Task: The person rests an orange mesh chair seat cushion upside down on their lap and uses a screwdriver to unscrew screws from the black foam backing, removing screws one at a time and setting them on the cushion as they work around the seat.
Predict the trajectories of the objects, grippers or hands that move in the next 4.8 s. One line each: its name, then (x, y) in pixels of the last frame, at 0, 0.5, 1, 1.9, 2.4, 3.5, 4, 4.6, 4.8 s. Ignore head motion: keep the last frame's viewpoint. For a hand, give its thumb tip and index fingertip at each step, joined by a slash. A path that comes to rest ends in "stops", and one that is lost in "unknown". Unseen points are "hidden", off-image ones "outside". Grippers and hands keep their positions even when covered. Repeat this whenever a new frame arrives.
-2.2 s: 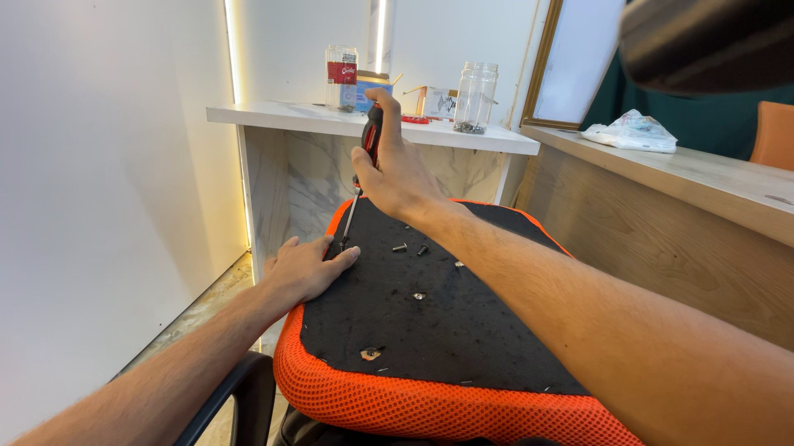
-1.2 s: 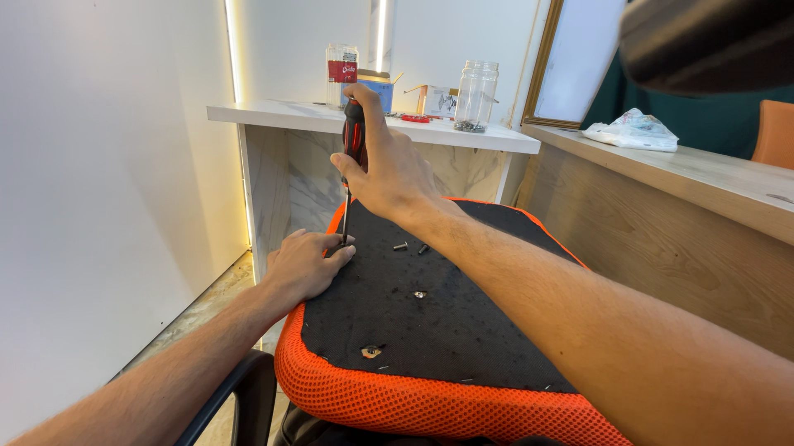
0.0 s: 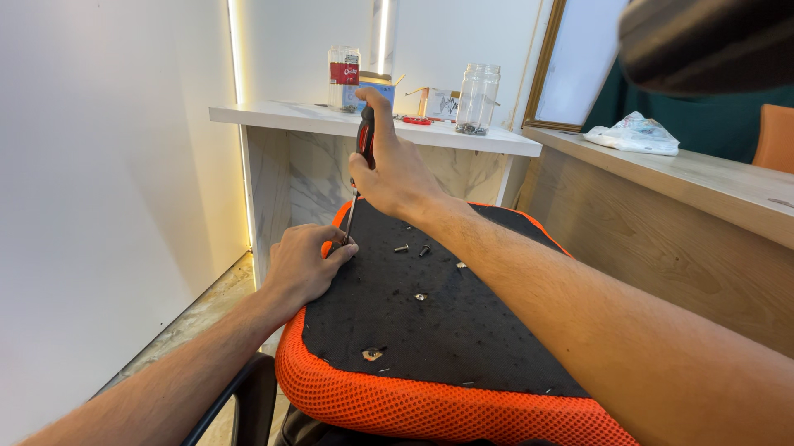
red and black screwdriver: (362, 156) (362, 158) (345, 160) (365, 159) (367, 156) (351, 154) (352, 154) (353, 156) (364, 160)
right hand: (352, 157)/(363, 88) (353, 160)/(362, 98) (336, 159)/(343, 98) (360, 151)/(372, 91) (359, 151)/(371, 89) (338, 159)/(345, 93) (339, 151)/(352, 91) (339, 163)/(353, 93) (350, 160)/(370, 87)

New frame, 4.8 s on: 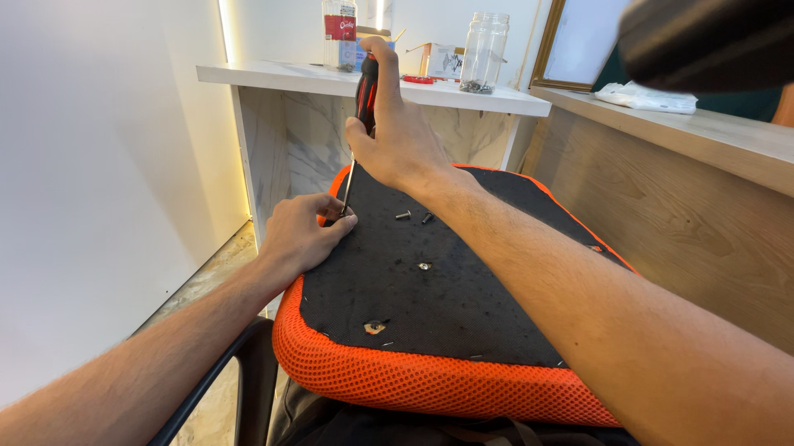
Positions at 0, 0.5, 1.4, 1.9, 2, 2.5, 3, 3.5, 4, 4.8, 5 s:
red and black screwdriver: (362, 121) (363, 118) (357, 122) (365, 116) (359, 121) (359, 119) (357, 113) (346, 114) (365, 118) (346, 117) (333, 120)
left hand: (351, 220)/(347, 217) (351, 219)/(336, 215) (353, 220)/(333, 211) (355, 215)/(331, 181) (354, 220)/(332, 193) (348, 220)/(343, 209) stops
right hand: (347, 122)/(368, 36) (351, 119)/(367, 35) (340, 121)/(359, 45) (359, 119)/(370, 37) (351, 118)/(360, 42) (346, 120)/(362, 56) (353, 116)/(359, 42) (334, 122)/(340, 42) (352, 117)/(370, 43) (335, 120)/(344, 38) (314, 130)/(323, 49)

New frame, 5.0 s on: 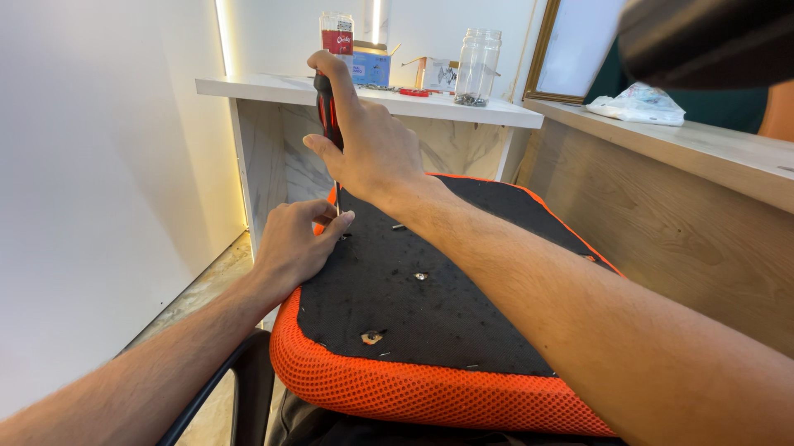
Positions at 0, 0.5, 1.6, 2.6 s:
red and black screwdriver: (331, 134) (348, 134) (342, 132) (351, 133)
right hand: (312, 144)/(322, 66) (331, 139)/(343, 63) (333, 146)/(337, 61) (342, 134)/(356, 62)

